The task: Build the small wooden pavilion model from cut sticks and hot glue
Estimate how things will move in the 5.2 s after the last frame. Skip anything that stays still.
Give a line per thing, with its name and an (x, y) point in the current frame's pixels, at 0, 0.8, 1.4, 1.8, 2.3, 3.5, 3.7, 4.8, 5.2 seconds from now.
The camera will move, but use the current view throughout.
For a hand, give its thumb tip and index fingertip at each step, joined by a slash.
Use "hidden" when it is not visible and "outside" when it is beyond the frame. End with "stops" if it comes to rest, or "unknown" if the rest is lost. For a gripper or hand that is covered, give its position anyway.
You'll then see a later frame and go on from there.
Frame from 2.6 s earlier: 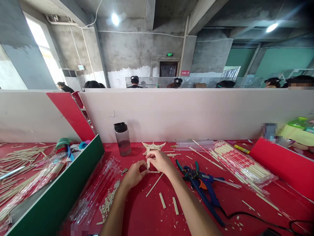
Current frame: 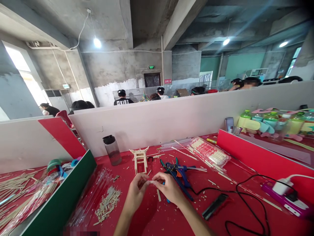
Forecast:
blue hot glue gun: (182, 172) (182, 172) (183, 171) (182, 163) (178, 162) stops
short flat wooden stick piece: (150, 182) (153, 184) (157, 186) (155, 183) (153, 182) (136, 170) stops
left hand: (150, 181)/(149, 181) (155, 185)/(156, 186) (160, 187)/(158, 190) (157, 185)/(156, 187) (155, 183)/(154, 185) (139, 181)/(141, 177) (139, 181)/(142, 176) (136, 180)/(139, 180) (137, 180)/(140, 180)
right hand: (153, 181)/(152, 182) (157, 179)/(156, 182) (181, 173)/(191, 182) (182, 163)/(184, 172) (173, 165)/(176, 171) (172, 165)/(177, 172) (173, 165)/(178, 173) (172, 165)/(177, 173) (172, 164)/(175, 171)

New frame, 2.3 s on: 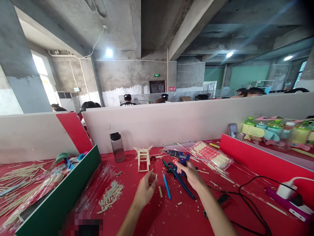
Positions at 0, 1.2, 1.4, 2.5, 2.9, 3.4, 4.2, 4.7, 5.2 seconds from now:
blue hot glue gun: (181, 158) (180, 158) (180, 158) (180, 159) (180, 159) (174, 165) stops
short flat wooden stick piece: (156, 177) (139, 166) (139, 167) (139, 168) (140, 167) (149, 174) stops
left hand: (157, 178)/(157, 180) (141, 177)/(144, 173) (142, 177)/(144, 173) (139, 176)/(142, 176) (140, 175)/(142, 176) (149, 175)/(150, 177) (152, 174)/(152, 175) (151, 173)/(151, 174) (148, 175)/(150, 176)
right hand: (176, 161)/(178, 168) (175, 161)/(180, 169) (175, 161)/(180, 169) (174, 161)/(179, 170) (175, 161)/(178, 168) (170, 166)/(172, 172) (168, 167)/(169, 177) stops

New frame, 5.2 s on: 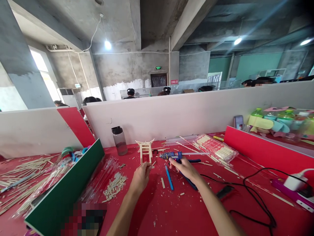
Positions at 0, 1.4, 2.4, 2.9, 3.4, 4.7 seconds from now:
blue hot glue gun: (175, 157) (173, 160) (174, 159) (174, 159) (171, 161) (169, 162)
short flat wooden stick piece: (152, 165) (153, 165) (153, 164) (152, 167) (146, 161) (146, 160)
left hand: (150, 167)/(152, 167) (156, 169)/(155, 170) (156, 167)/(155, 170) (154, 167)/(152, 168) (147, 160)/(146, 163) (146, 160)/(146, 162)
right hand: (170, 159)/(172, 167) (169, 159)/(175, 170) (169, 158)/(175, 170) (169, 159)/(173, 170) (166, 162)/(169, 170) (164, 164)/(167, 170)

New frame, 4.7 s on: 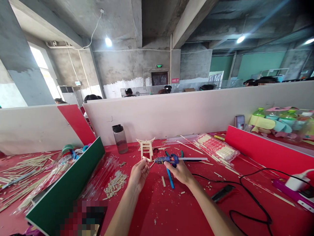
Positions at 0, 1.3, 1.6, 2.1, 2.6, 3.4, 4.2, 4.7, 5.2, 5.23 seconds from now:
blue hot glue gun: (170, 161) (169, 163) (173, 158) (171, 167) (179, 157) (184, 162) stops
short flat wooden stick piece: (147, 159) (147, 158) (148, 159) (148, 159) (148, 161) (146, 147) hidden hidden hidden hidden
left hand: (146, 158)/(147, 161) (148, 158)/(147, 160) (149, 158)/(148, 161) (149, 159)/(148, 160) (150, 158)/(147, 162) (148, 150)/(148, 150) (146, 155)/(149, 154) stops
right hand: (165, 162)/(167, 169) (165, 165)/(170, 172) (168, 160)/(171, 170) (170, 170)/(172, 175) (176, 162)/(179, 163) (183, 168)/(186, 167) (186, 166)/(187, 159) (154, 148)/(153, 146) (152, 149)/(152, 147) (152, 149)/(152, 147)

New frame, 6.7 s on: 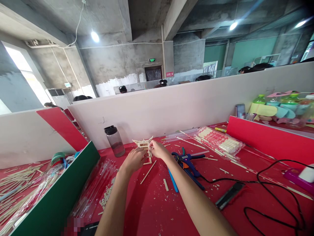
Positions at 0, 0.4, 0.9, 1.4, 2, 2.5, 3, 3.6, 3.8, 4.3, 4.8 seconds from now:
left hand: (144, 157)/(147, 157) (143, 157)/(147, 155) (141, 158)/(147, 154) (142, 158)/(147, 154) (141, 158)/(147, 155) (143, 156)/(146, 156) (143, 155)/(144, 156) (144, 162)/(143, 162) stops
right hand: (150, 150)/(150, 148) (150, 150)/(149, 148) (149, 151)/(149, 148) (150, 151)/(149, 148) (149, 151)/(148, 148) (148, 150)/(148, 147) (145, 147)/(144, 144) (140, 153)/(138, 153) (140, 153)/(139, 154) (147, 149)/(143, 149) (151, 160)/(149, 159)

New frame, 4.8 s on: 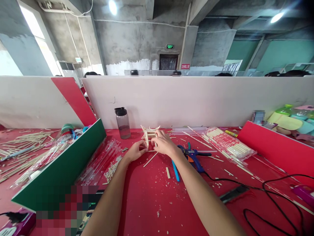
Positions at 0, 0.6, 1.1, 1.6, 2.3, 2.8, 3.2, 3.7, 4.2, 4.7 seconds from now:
short flat wooden stick piece: hidden hidden hidden hidden hidden hidden hidden hidden (137, 154) (157, 161)
left hand: (149, 149)/(146, 149) (148, 150)/(147, 149) (148, 150)/(146, 149) (148, 149)/(146, 149) (148, 149)/(146, 149) (147, 150)/(146, 149) (147, 150)/(146, 149) (148, 150)/(145, 150) (135, 157)/(135, 157) (159, 161)/(155, 164)
right hand: (155, 147)/(154, 146) (152, 149)/(151, 150) (152, 150)/(151, 149) (152, 149)/(151, 150) (152, 149)/(151, 149) (154, 146)/(152, 146) (154, 140)/(154, 140) (157, 136)/(156, 137) (158, 134)/(157, 135) (172, 158)/(170, 159)

